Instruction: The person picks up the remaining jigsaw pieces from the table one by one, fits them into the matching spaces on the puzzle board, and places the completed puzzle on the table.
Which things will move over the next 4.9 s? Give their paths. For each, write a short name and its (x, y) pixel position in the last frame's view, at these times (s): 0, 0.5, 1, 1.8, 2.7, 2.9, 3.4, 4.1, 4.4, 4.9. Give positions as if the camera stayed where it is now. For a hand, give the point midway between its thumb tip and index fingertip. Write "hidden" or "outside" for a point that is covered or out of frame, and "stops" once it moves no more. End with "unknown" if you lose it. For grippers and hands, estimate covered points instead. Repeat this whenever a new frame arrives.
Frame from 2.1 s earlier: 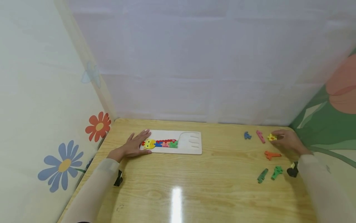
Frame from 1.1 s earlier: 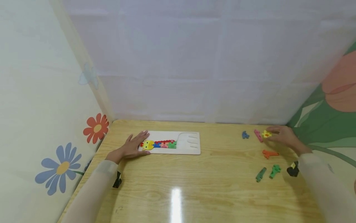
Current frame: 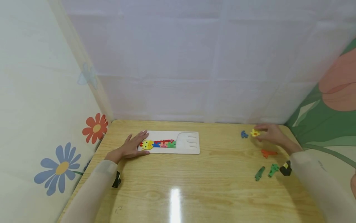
small yellow jigsaw piece: (255, 133) (250, 133) (246, 134) (237, 134) (228, 135) (226, 136) (220, 137) (212, 139) (209, 140) (203, 142)
right hand: (249, 134) (245, 133) (240, 134) (231, 134) (222, 136) (220, 136) (214, 136) (206, 139) (202, 141) (196, 143)

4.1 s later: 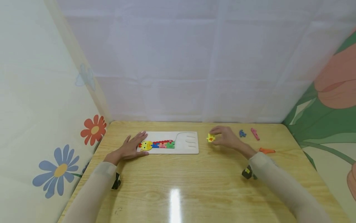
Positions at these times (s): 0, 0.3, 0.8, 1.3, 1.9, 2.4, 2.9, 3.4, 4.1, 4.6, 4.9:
small yellow jigsaw piece: (211, 138) (207, 140) (202, 141) (197, 143) (190, 143) (186, 143) (182, 143) (179, 143) stops
right hand: (204, 139) (201, 140) (195, 142) (190, 143) (184, 143) (179, 144) (175, 144) (173, 144) (171, 145) stops

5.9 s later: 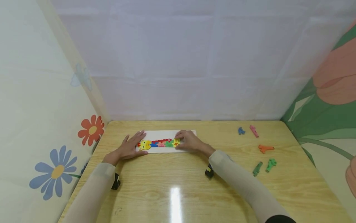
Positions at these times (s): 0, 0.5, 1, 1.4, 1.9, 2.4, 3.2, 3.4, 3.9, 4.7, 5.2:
right hand: (169, 144) (168, 143) (170, 142) (172, 142) (176, 141) (183, 139) (193, 136) (196, 135) (203, 134) (214, 132) (223, 130)

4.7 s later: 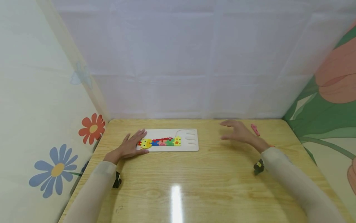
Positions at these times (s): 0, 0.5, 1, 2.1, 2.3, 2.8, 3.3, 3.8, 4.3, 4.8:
right hand: (215, 131) (224, 129) (231, 128) (236, 129) stops

